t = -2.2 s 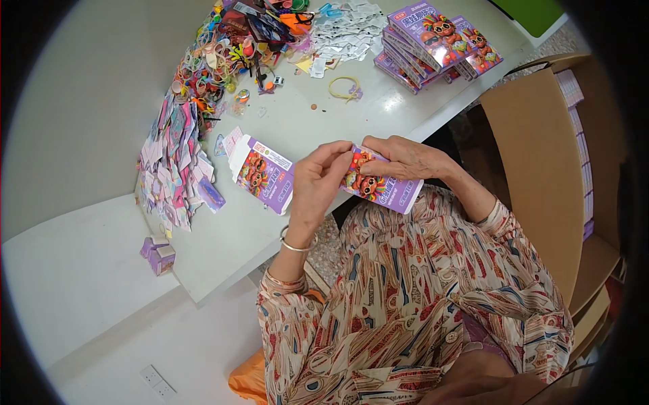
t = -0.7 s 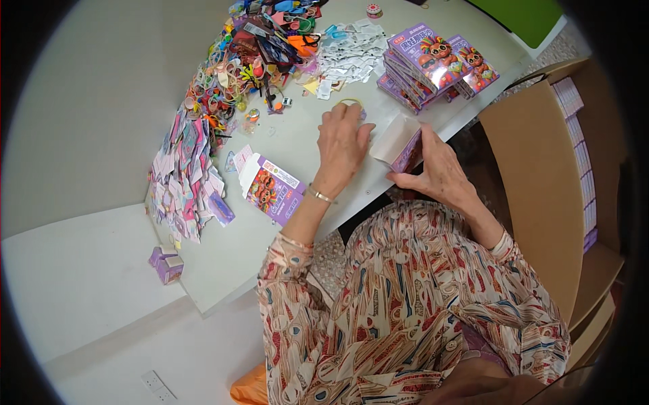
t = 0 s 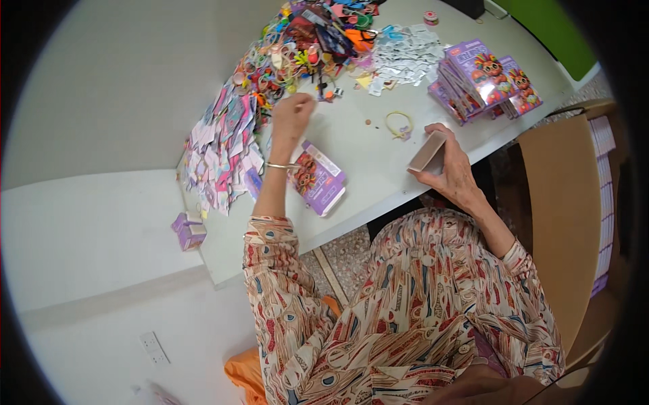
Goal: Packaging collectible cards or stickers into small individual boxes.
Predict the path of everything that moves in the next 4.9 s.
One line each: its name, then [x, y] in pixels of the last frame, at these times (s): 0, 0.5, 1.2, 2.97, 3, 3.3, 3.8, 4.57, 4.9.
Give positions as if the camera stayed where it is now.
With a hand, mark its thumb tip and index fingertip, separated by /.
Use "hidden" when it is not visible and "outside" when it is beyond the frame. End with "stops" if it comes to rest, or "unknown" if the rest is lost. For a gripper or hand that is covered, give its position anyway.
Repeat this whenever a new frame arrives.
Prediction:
purple cartoon packaging box: [430, 155] [428, 155] [428, 154] [429, 155] [429, 155] [428, 155] [426, 154] [413, 149] [414, 155]
pink card with yellow ring design: hidden hidden hidden hidden hidden hidden [284, 123] [370, 136] [383, 147]
bunch of pink and teal cards: hidden hidden hidden [244, 111] [251, 113] [284, 128] [317, 120] stops
left hand: [315, 105]/[310, 102] [285, 149]/[280, 134] [285, 149]/[279, 139] [262, 130]/[253, 127] [266, 133]/[257, 129] [274, 138]/[266, 130] [288, 131]/[282, 121] [345, 144]/[336, 146] [361, 152]/[355, 153]

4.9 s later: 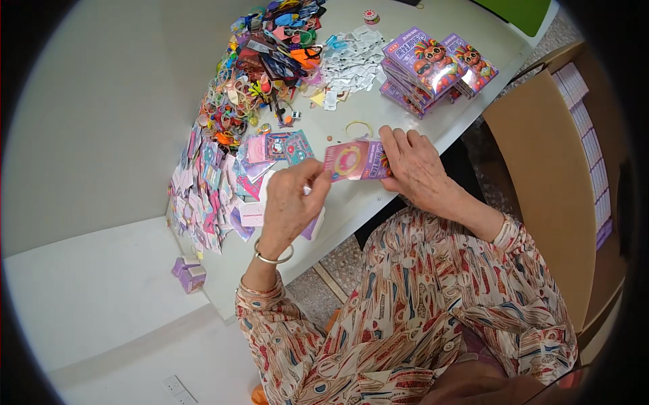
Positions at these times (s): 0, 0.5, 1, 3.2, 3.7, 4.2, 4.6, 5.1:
purple cartoon packaging box: [381, 160] [389, 148] [389, 148] [390, 142] stops
small white packet: [331, 101] [330, 99] [314, 93] hidden hidden hidden hidden hidden
small yellow sticker: [318, 98] [318, 98] hidden hidden hidden hidden hidden [306, 87]
left hand: [325, 171]/[321, 173] [332, 109]/[325, 112] [313, 105]/[309, 103] [335, 108]/[334, 103] [334, 96]/[331, 96] [326, 87]/[323, 86] [326, 91]/[325, 89] [308, 97]/[310, 95]
right hand: [391, 180]/[385, 131] [399, 175]/[406, 125] [397, 176]/[405, 126] [395, 169]/[406, 122] [395, 170]/[406, 122] [393, 171]/[405, 122] stops

